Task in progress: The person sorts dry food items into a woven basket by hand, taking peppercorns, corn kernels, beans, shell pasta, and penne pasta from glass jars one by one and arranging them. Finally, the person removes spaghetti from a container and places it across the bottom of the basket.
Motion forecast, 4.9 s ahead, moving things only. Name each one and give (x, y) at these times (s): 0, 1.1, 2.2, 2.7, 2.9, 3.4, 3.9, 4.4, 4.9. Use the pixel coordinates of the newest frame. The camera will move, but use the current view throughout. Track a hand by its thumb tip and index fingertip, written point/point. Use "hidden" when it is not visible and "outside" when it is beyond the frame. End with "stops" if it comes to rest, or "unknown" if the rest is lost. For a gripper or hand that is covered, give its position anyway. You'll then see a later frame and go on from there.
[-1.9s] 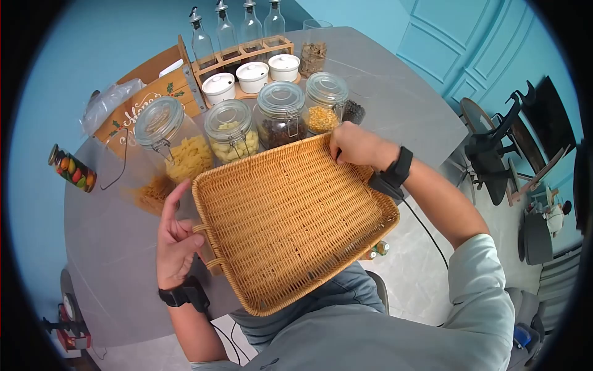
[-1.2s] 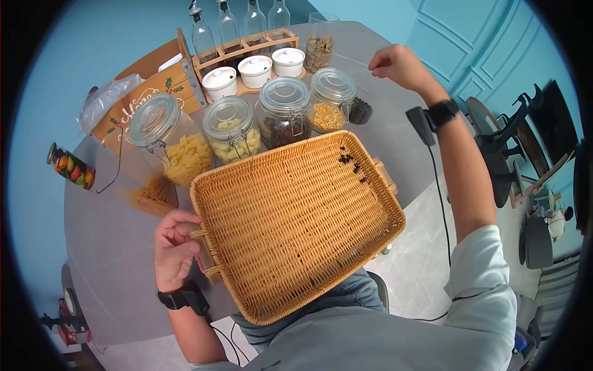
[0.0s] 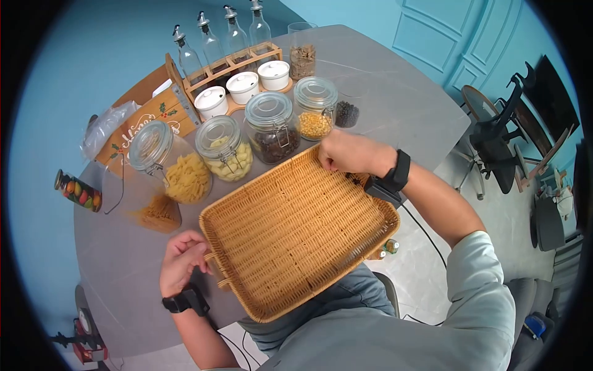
glass lid of corn jar: (315, 92) (319, 91) (302, 60) (295, 62) stops
pinch of black peppercorns: (357, 180) (342, 170) stops
left hand: (203, 244)/(204, 243) (307, 109)/(322, 80) (290, 53)/(279, 55) (283, 84)/(283, 74) (297, 119)/(303, 102) unknown
right hand: (331, 166)/(326, 166) (323, 121)/(330, 134) (331, 113)/(329, 103) (330, 114)/(330, 104) (313, 102)/(310, 96) (315, 125)/(311, 112) (313, 113)/(313, 107) (318, 87)/(313, 86) (315, 182)/(311, 178)

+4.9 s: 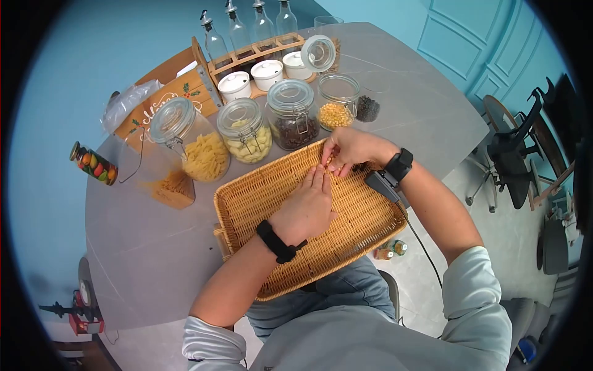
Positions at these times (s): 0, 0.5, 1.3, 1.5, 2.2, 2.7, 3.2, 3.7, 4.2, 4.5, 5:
glass lid of bean jar: (290, 96) (290, 96) (290, 96) (290, 96) (291, 94) (290, 94) (290, 92) (289, 91) (269, 63) (272, 70) hidden
left hand: (334, 209)/(323, 174) (335, 209)/(323, 173) (342, 207)/(326, 168) (343, 207)/(328, 167) (276, 119)/(291, 94) (273, 117)/(289, 92) (275, 116)/(289, 91) (277, 110)/(284, 87) (255, 57)/(246, 49) (258, 77)/(260, 74) (262, 92)/(259, 97)
right hand: (330, 171)/(327, 167) (342, 160)/(330, 156) (345, 163)/(337, 157) (347, 153)/(340, 146) (302, 130)/(311, 136) (299, 130)/(309, 141) (318, 106)/(307, 101) (319, 101)/(306, 93) (299, 121)/(302, 110) (299, 118)/(303, 112) (301, 120)/(303, 116)

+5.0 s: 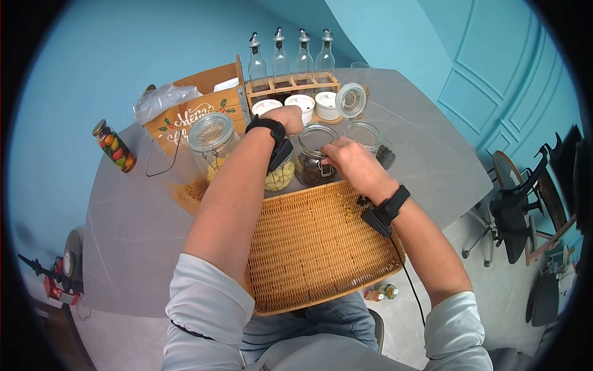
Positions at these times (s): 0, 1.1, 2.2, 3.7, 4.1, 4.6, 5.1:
left hand: (294, 125)/(289, 129) (288, 163)/(301, 139) (312, 244)/(315, 228) (278, 192)/(278, 170) (252, 182)/(257, 150) (252, 180)/(254, 150) (250, 192)/(252, 160)
right hand: (327, 160)/(329, 157) (318, 170)/(315, 169) (323, 211)/(320, 208) (305, 184)/(309, 185) (280, 178)/(288, 185) (292, 168)/(286, 159) (278, 144)/(273, 123)

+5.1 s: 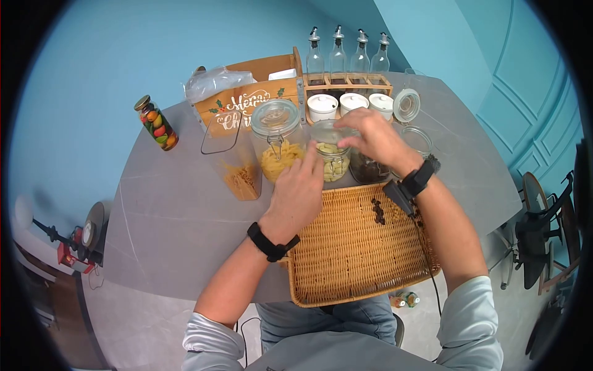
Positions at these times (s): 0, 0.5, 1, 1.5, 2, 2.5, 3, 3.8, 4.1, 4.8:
glass lid of shell pasta jar: (330, 131) (324, 101) hidden hidden hidden hidden hidden hidden hidden hidden
handful of pale shell pasta: hidden hidden hidden hidden hidden (332, 138) (363, 215) (360, 223) (365, 223) (362, 227)
left hand: (310, 182)/(316, 150) (306, 185)/(323, 153) (308, 187)/(329, 153) (306, 187)/(331, 156) (303, 188)/(330, 155) (302, 189)/(329, 157) (340, 241)/(336, 232) (342, 245)/(340, 231) (353, 239)/(350, 228) (336, 249)/(333, 234)
right hand: (342, 138)/(339, 117) (331, 107)/(338, 90) (331, 128)/(327, 124) (334, 165)/(334, 161) (327, 151)/(325, 148) (330, 139)/(335, 132) (351, 205)/(358, 207) (334, 153)/(330, 147) (332, 150)/(329, 149) (358, 194)/(363, 192)

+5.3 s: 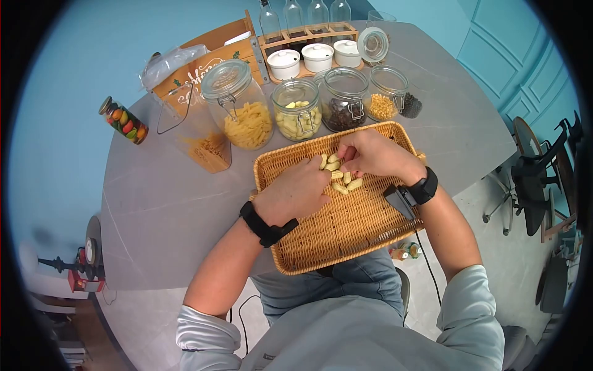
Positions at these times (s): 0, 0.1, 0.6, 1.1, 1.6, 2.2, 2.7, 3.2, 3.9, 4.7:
glass lid of penne jar: (226, 79) (226, 79) (226, 79) (226, 79) (221, 68) (233, 47) (237, 65) stops
left hand: (325, 199)/(321, 185) (324, 199)/(320, 185) (225, 119)/(227, 95) (190, 127)/(205, 82) (190, 118)/(197, 78) (193, 135)/(203, 96) (194, 141)/(203, 97) (201, 143)/(201, 94) (197, 141)/(204, 93) (263, 204)/(265, 196)
right hand: (344, 168)/(345, 160) (349, 167)/(348, 159) (293, 130)/(300, 126) (224, 111)/(231, 127) (238, 77)/(228, 63) (234, 40)/(239, 46) (230, 95)/(229, 87) (237, 106)/(249, 93) (224, 108)/(234, 100) (278, 171)/(281, 174)

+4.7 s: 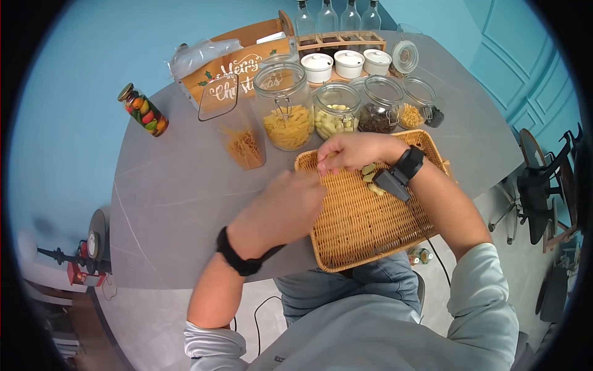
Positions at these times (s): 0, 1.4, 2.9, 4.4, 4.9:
clear spaghetti container: (234, 128) (234, 128) (234, 128) (238, 157) (244, 154)
handful of penne pasta: (325, 171) (323, 185) stops
left hand: (313, 200)/(314, 192) (241, 123)/(262, 87) (330, 232)/(339, 216) (221, 192)/(216, 188) (224, 191)/(220, 188)
right hand: (322, 170)/(324, 173) (278, 88)/(282, 88) (334, 166)/(327, 157) (255, 158)/(255, 154) (255, 155)/(254, 150)

